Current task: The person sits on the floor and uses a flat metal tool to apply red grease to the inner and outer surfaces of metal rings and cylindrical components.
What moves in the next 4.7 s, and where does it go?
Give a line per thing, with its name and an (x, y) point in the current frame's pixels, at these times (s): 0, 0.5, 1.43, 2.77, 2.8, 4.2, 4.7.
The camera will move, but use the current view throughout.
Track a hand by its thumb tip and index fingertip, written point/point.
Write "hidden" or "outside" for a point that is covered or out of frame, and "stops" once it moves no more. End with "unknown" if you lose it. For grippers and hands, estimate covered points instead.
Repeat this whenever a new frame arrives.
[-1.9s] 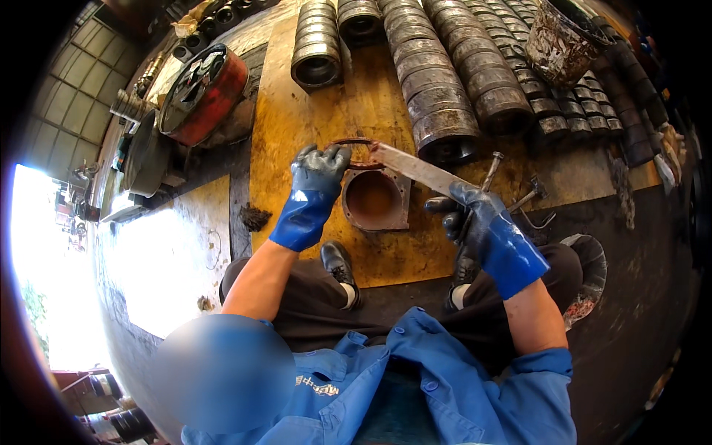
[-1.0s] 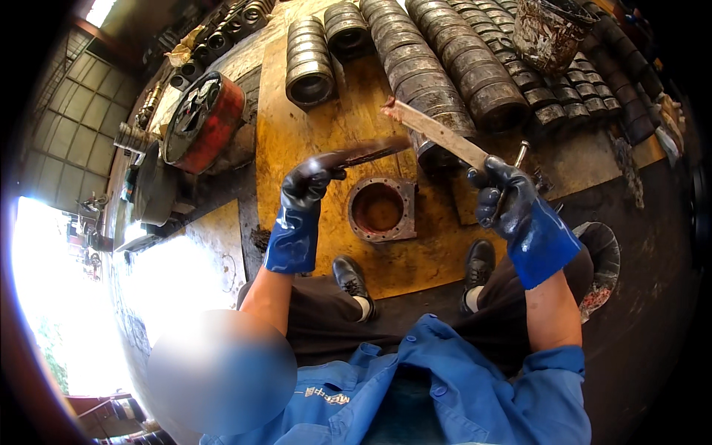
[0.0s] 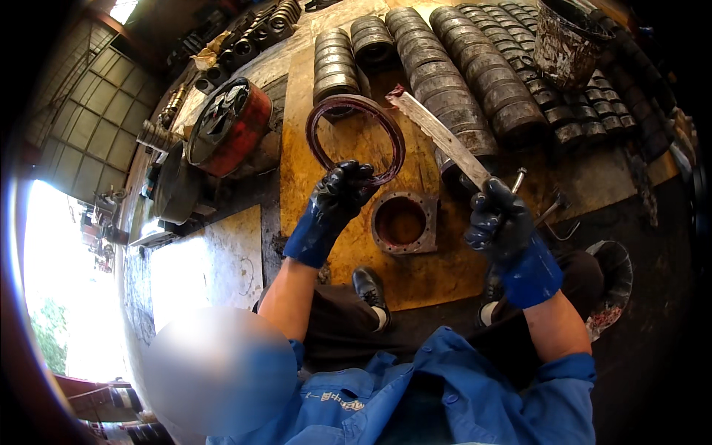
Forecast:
dark red seal ring: (355, 141) (384, 147) (405, 160) (388, 164) (385, 162) (374, 185) (360, 158)
flat metal spatula: (442, 137) (452, 142) (438, 165) (408, 196) (408, 193) (418, 178) (420, 186)
long steel bolt: (511, 197) (507, 204) (500, 196) (434, 237) (436, 236) (468, 209) (477, 197)
left hand: (339, 168)/(350, 164) (362, 174)/(369, 168) (384, 190)/(390, 177) (378, 153)/(368, 150) (374, 155)/(363, 151) (358, 175)/(360, 177) (344, 153)/(350, 153)
right hand: (492, 183)/(476, 187) (493, 182)/(474, 181) (484, 192)/(471, 190) (446, 223)/(430, 204) (450, 222)/(433, 202) (461, 208)/(450, 186) (444, 202)/(440, 203)

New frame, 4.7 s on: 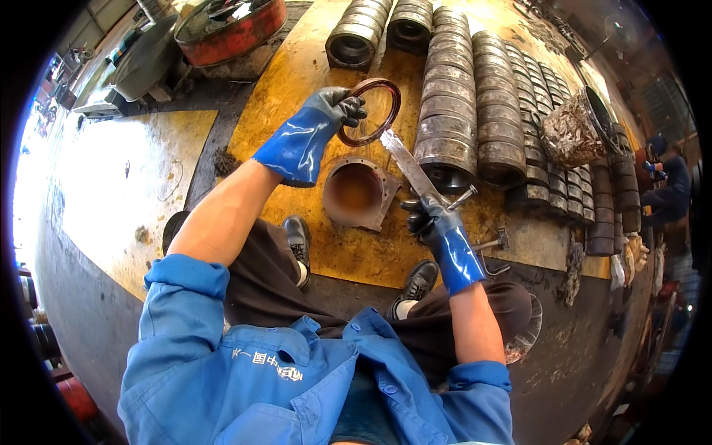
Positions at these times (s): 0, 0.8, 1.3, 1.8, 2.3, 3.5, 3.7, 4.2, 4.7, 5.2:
dark red seal ring: (368, 112) (377, 89) (370, 129) (350, 133) (369, 67) (383, 80) (388, 96) (392, 146) (377, 110) (370, 104)
flat metal spatula: (409, 167) (411, 154) (422, 154) (397, 143) (418, 145) (439, 141) (443, 138) (431, 147) (483, 134) (592, 270)
long steel bolt: (456, 204) (453, 203) (451, 190) (424, 229) (453, 209) (473, 209) (478, 211) (487, 213) (512, 213) (578, 327)
left hand: (357, 99)/(361, 102) (355, 86)/(362, 80) (367, 119)/(369, 117) (342, 115)/(346, 120) (334, 73)/(342, 66) (343, 80)/(355, 75) (347, 90)/(360, 85) (363, 119)/(373, 120) (350, 96)/(359, 96) (352, 108)/(358, 99)
right hand: (425, 192)/(418, 192) (437, 184)/(423, 178) (437, 187)/(436, 176) (427, 206)/(427, 181) (447, 184)/(429, 176) (469, 187)/(457, 180) (478, 188)/(456, 178) (473, 192)/(455, 182) (510, 193)/(498, 182) (584, 308)/(576, 295)

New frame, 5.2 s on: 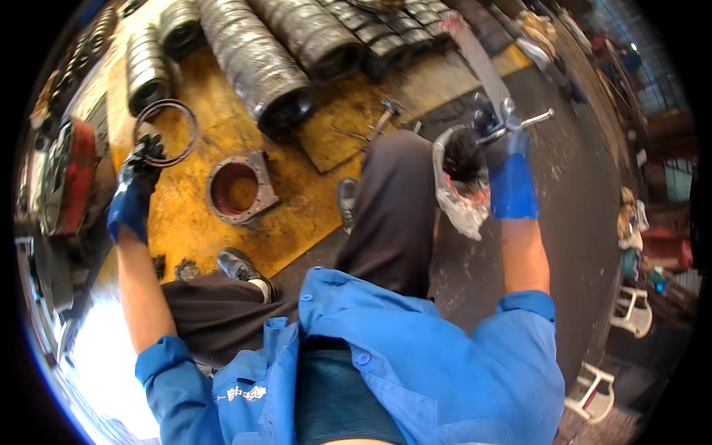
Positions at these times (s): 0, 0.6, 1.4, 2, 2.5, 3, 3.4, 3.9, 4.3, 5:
dark red seal ring: (166, 132) (188, 131) (181, 107) (90, 102) (109, 103) (162, 112) (154, 117) (163, 117) (136, 124) (157, 146)
flat metal spatula: (481, 63) (450, 206) (469, 236) (404, 19) (165, 127) (206, 83) (209, 105) (215, 121) (208, 124) (200, 119)
long steel bolt: (518, 126) (434, 237) (474, 280) (392, 243) (223, 162) (274, 123) (284, 119) (261, 147) (286, 121) (262, 143)
left hand: (155, 150)/(157, 138) (158, 141)/(164, 132) (153, 130)/(160, 118) (90, 145)/(85, 130) (101, 146)/(98, 130) (139, 137)/(147, 125) (137, 137)/(143, 126) (148, 136)/(152, 125) (120, 148)/(122, 138) (144, 154)/(147, 143)
right hand: (506, 103)/(488, 98) (445, 236)/(448, 223) (474, 263)/(465, 255) (422, 57)/(407, 57) (206, 141)/(185, 148) (254, 102)/(236, 107) (260, 121)/(251, 114) (256, 144)/(244, 127) (248, 143)/(243, 138) (254, 145)/(243, 122)

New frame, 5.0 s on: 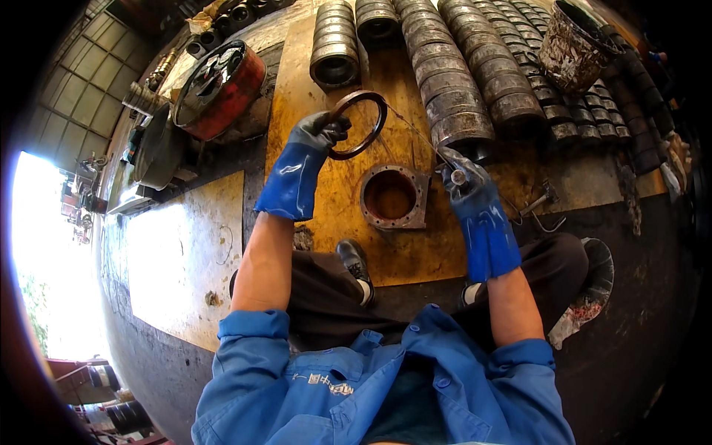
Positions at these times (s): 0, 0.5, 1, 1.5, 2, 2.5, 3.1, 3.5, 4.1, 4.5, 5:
dark red seal ring: (355, 125) (350, 111) (350, 125) (355, 125) (356, 125) (356, 104) (367, 116) (364, 139) (335, 83) (344, 84) (341, 83)
flat metal spatula: (412, 127) (432, 126) (407, 131) (412, 131) (414, 135) (399, 160) (423, 145) (399, 142) (403, 147) (412, 144) (399, 156)
long steel bolt: (458, 180) (481, 169) (447, 189) (455, 182) (462, 177) (454, 192) (482, 167) (431, 214) (457, 199) (458, 202) (444, 210)
left hand: (338, 123)/(345, 116) (327, 116)/(334, 107) (330, 128)/(340, 117) (335, 125)/(344, 117) (336, 126)/(345, 118) (338, 114)/(343, 106) (350, 120)/(357, 112) (347, 128)/(356, 123) (310, 100)/(317, 90) stops
right hand: (450, 178)/(451, 153) (458, 171)/(456, 154) (445, 180)/(445, 159) (451, 177)/(445, 155) (441, 178)/(442, 157) (424, 183)/(415, 184) (448, 169)/(442, 168) (446, 188)/(430, 172) (442, 180)/(431, 177) (444, 180)/(433, 178) (433, 189)/(423, 193)

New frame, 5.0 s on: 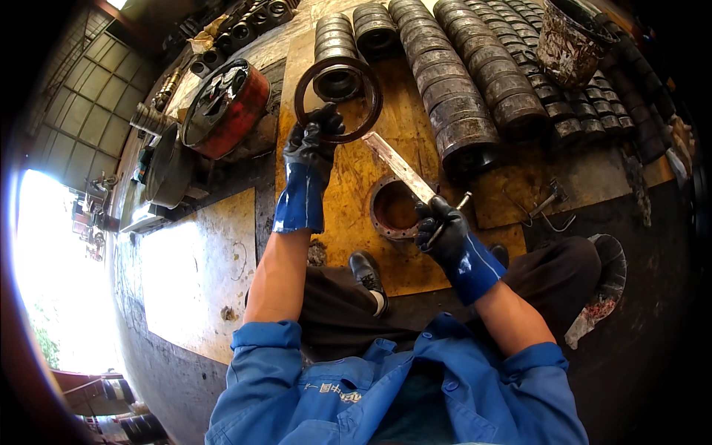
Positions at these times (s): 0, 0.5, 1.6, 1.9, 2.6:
dark red seal ring: (338, 100) (337, 100) (374, 149) (370, 133) (378, 136)
flat metal spatula: (400, 168) (396, 165) (414, 154) (446, 138) (429, 152)
long steel bolt: (449, 218) (449, 217) (489, 182) (493, 194) (495, 185)
left hand: (314, 122)/(321, 109) (310, 122)/(320, 110) (344, 149)/(354, 144) (338, 137)/(351, 132) (353, 137)/(363, 133)
right hand: (437, 198)/(427, 203) (440, 197)/(429, 208) (468, 176)/(450, 178) (482, 172)/(475, 170) (470, 173)/(455, 176)

